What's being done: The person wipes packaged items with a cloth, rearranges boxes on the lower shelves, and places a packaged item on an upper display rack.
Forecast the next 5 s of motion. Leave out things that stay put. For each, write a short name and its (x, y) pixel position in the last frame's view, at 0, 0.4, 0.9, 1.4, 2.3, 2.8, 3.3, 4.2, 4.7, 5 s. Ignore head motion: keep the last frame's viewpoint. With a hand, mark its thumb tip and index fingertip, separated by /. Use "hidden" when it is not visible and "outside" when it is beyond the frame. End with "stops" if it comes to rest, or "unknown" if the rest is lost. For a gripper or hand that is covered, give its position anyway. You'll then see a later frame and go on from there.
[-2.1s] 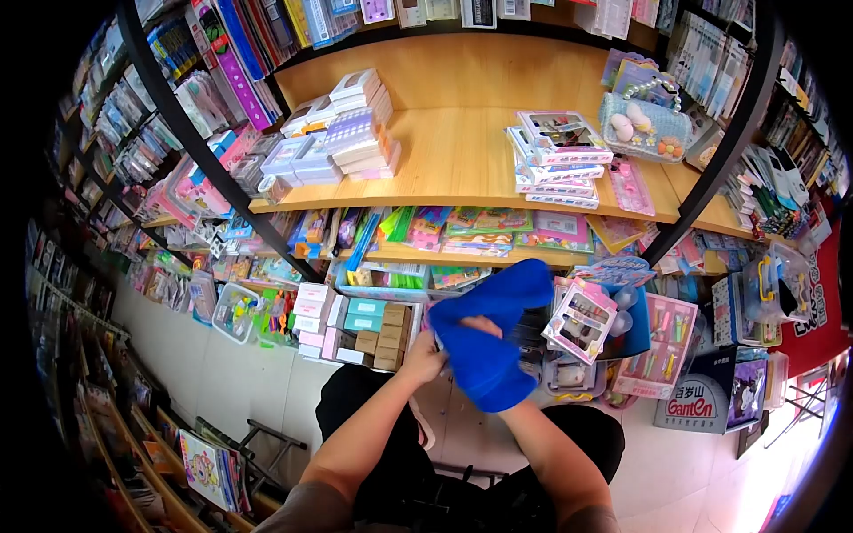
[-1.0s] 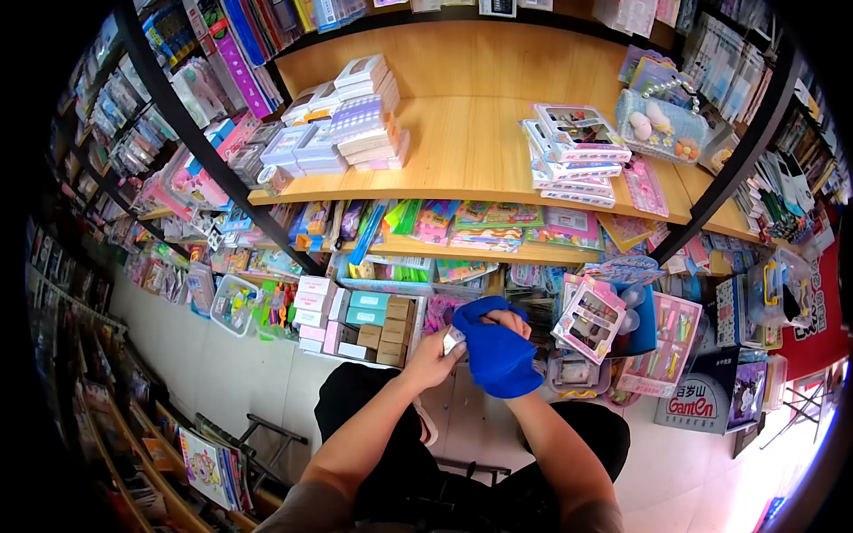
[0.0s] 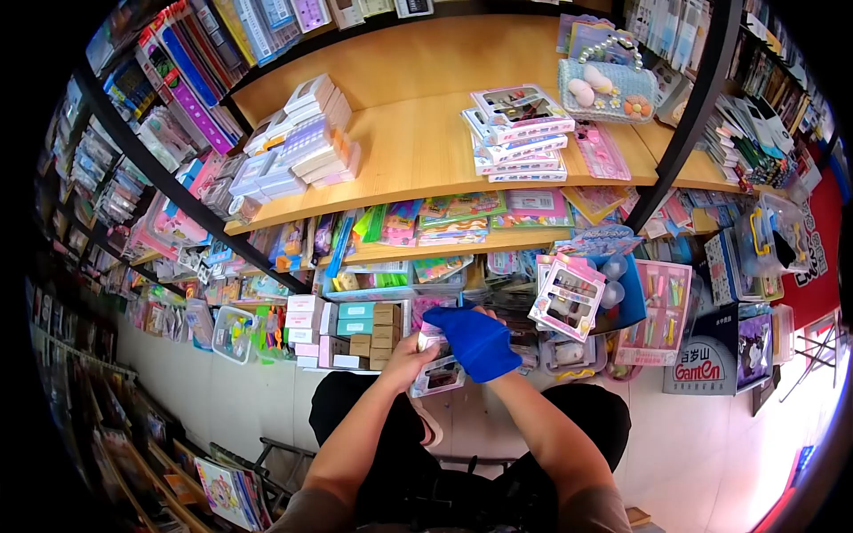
blue cleaning cloth: (476, 341) (486, 332) (496, 336) (480, 341) (493, 336) (491, 338) (503, 329) (519, 318) (477, 334) (441, 333)
pink windowed stationery box: (437, 362) (440, 357) (434, 348) (437, 356) (441, 337) (438, 337) (450, 324) (467, 304) (440, 295) (399, 304)
left hand: (439, 345)/(442, 338) (437, 343)/(440, 336) (421, 337)/(424, 326) (437, 346)/(439, 338) (417, 317)/(421, 309) (415, 313)/(425, 310) (437, 336)/(448, 333) (418, 320)/(414, 322) (447, 321)/(417, 293) (368, 298)/(413, 285)
right hand: (453, 329)/(439, 315) (456, 320)/(444, 302) (478, 317)/(466, 301) (459, 332)/(456, 320) (474, 303)/(468, 294) (461, 315)/(462, 305) (478, 316)/(480, 285) (498, 300)/(500, 277) (452, 326)/(458, 305) (416, 369)/(415, 346)

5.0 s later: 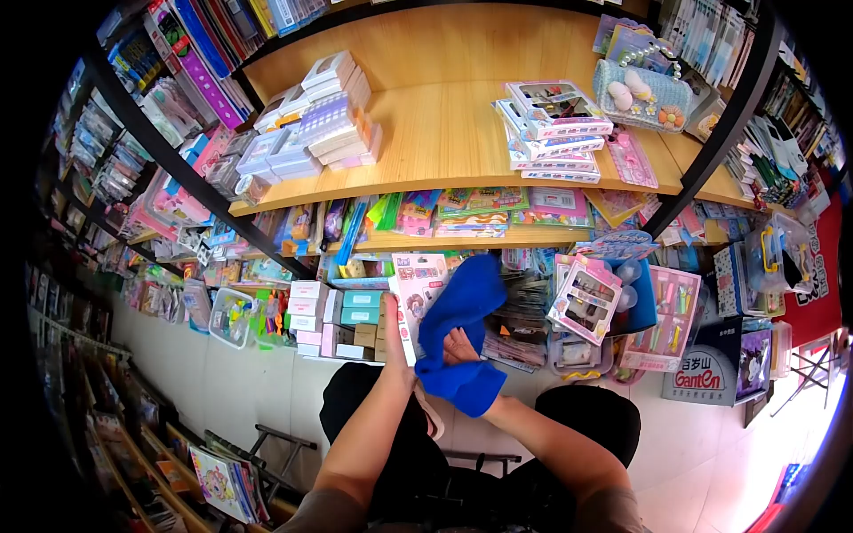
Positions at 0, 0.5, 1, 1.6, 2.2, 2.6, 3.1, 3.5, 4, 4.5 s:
blue cleaning cloth: (460, 330) (523, 319) (522, 328) (493, 354) (509, 383) (504, 400) (508, 395) (537, 362) (569, 363) (567, 343)
pink windowed stationery box: (420, 300) (463, 337) (475, 330) (445, 310) (471, 327) (545, 304) (589, 304) (561, 297) (577, 306) (590, 292)
small stack of pink stationery boxes: (585, 298) (585, 298) (585, 298) (585, 298) (585, 298) (585, 298) (585, 298) (574, 302) (591, 309) (609, 297)
left hand: (388, 292)/(436, 280) (428, 319)/(464, 314) (444, 312)/(468, 314) (421, 303)/(435, 295) (451, 321)/(475, 312) (526, 294)/(523, 285) (576, 286)/(561, 272) (572, 297)/(555, 279) (581, 288)/(559, 282) (590, 272)/(553, 272)
right hand: (432, 367)/(431, 343) (503, 303)/(504, 289) (513, 294)/(500, 293) (477, 341)/(479, 330) (505, 339)/(490, 330) (498, 366)/(484, 363) (503, 362)/(491, 345) (547, 331)/(530, 326) (563, 345)/(595, 333) (572, 323)/(600, 318)

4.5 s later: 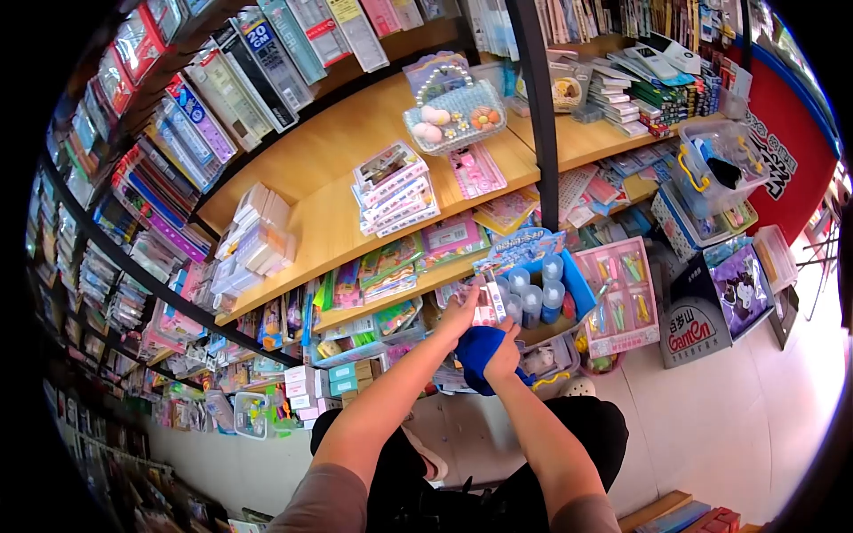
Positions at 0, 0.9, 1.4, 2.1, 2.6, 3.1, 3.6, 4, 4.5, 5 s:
blue cleaning cloth: (478, 354) (460, 387) (450, 380) (455, 374) (456, 375) (453, 375) (463, 370) (462, 368) (462, 348) (422, 363)
pink windowed stationery box: (482, 304) (426, 351) (312, 273) (304, 231) (299, 225) stops
small stack of pink stationery boxes: (496, 301) (437, 336) (317, 265) (314, 242) (301, 244) stops
pink windowed stationery box: (388, 169) (388, 169) (388, 169) (388, 169) (388, 169) (388, 169) (386, 168) (367, 173) (344, 224) (427, 302)
left hand: (476, 287)/(458, 298) (406, 354)/(413, 348) (284, 279)/(304, 278) (290, 213)/(273, 222) (321, 267)/(302, 224) (369, 219)/(338, 191) (436, 161)/(379, 141) (399, 173)/(350, 164) (307, 239)/(327, 217) (388, 365)/(417, 343)
right hand: (474, 336)/(507, 322) (427, 383)/(431, 376) (426, 360)/(421, 351) (432, 343)/(428, 346) (433, 346)/(430, 348) (428, 350)/(427, 348) (439, 367)/(436, 342) (436, 372)/(435, 343) (441, 322)/(438, 317) (407, 373)/(417, 335)

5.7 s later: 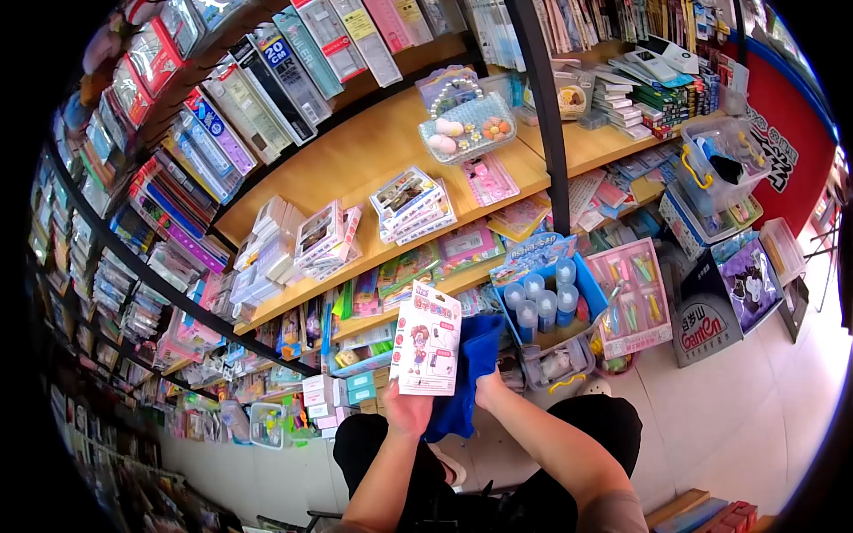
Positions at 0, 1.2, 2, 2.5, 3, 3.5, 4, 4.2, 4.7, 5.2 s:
blue cleaning cloth: (469, 366) (479, 362) (483, 352) (477, 360) (469, 388) (459, 390) (473, 379) (491, 364) (451, 387) (481, 387)
pink windowed stationery box: (428, 341) (425, 366) (419, 363) (433, 369) (438, 360) (424, 353) (441, 365) (438, 373) (450, 420) (378, 386)
left hand: (393, 383)/(410, 346) (419, 393)/(406, 370) (412, 392)/(402, 378) (415, 397)/(412, 380) (414, 394)/(421, 371) (414, 377)/(409, 356) (425, 391)/(425, 372) (426, 399)/(419, 381) (435, 419)/(437, 400) (372, 405)/(366, 381)
right hand: (472, 338)/(457, 339) (464, 325)/(447, 331) (462, 345)/(457, 334) (461, 335)/(455, 331) (449, 367)/(443, 367) (451, 374)/(438, 370) (461, 354)/(462, 346) (486, 335)/(487, 330) (441, 371)/(450, 369) (468, 362)/(482, 355)

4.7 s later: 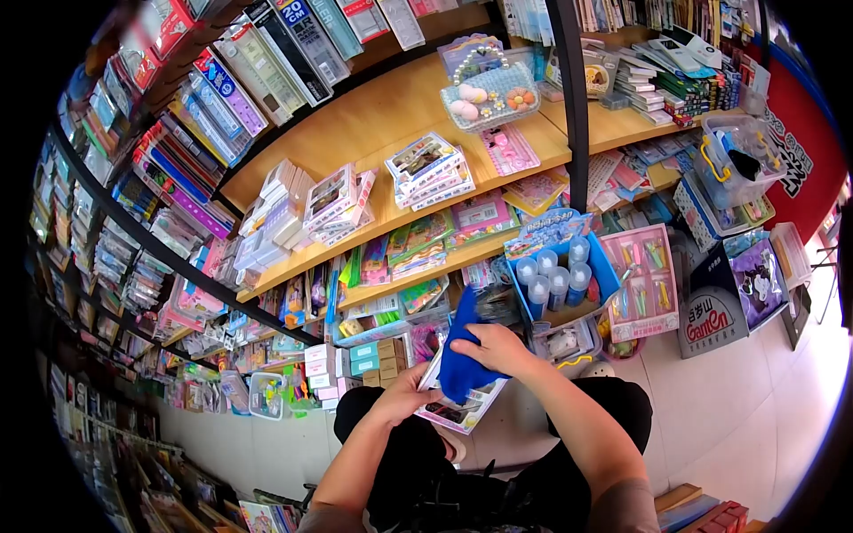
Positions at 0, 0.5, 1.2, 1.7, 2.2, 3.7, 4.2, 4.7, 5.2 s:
blue cleaning cloth: (464, 360) (494, 361) (461, 353) (479, 342) (465, 371) (480, 413) (479, 408) (472, 398) (473, 393)
pink windowed stationery box: (460, 394) (387, 356) (428, 358) (411, 339) (439, 334) (472, 342) (469, 333) (316, 192) (323, 193)
left hand: (445, 393)/(448, 373) (380, 376)/(375, 351) (426, 375)/(425, 354) (406, 361)/(399, 343) (430, 359)/(435, 344) (446, 340)/(449, 340) (433, 332)/(436, 329) (291, 204)/(297, 208) (401, 185)/(378, 165)
right hand: (454, 342)/(463, 342) (482, 335)/(496, 328) (442, 371)/(441, 350) (476, 326)/(487, 332) (447, 355)/(443, 326) (470, 335)/(448, 332) (464, 343)/(450, 341) (448, 351)/(444, 368) (459, 339)/(452, 358)

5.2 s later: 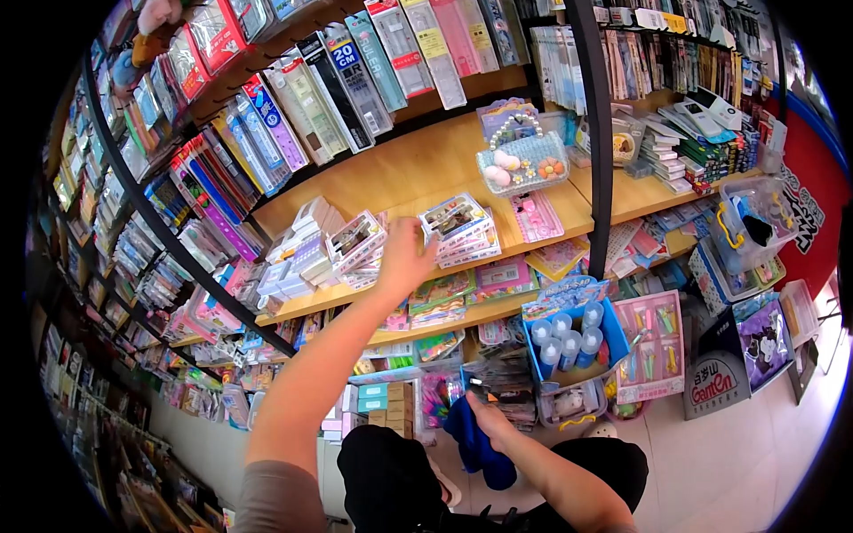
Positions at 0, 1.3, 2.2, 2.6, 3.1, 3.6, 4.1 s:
blue cleaning cloth: (477, 444) (504, 393) (508, 450) (514, 408) (497, 392) (523, 387) (489, 379)
blue windowed stationery box: (453, 217) (495, 321) (488, 402) (468, 396) (454, 392) (459, 380) (453, 390)
left hand: (433, 245)/(413, 223) (504, 364)/(470, 313) (457, 386)/(458, 377) (442, 386)/(439, 372) (457, 400)/(446, 389) (450, 399)/(433, 398) (451, 405)/(436, 403)
right hand: (471, 392)/(461, 409) (546, 346)/(502, 347) (519, 366)/(489, 376) (519, 367)/(493, 377) (487, 398)/(484, 384) (514, 372)/(523, 370) (477, 398)/(481, 378)

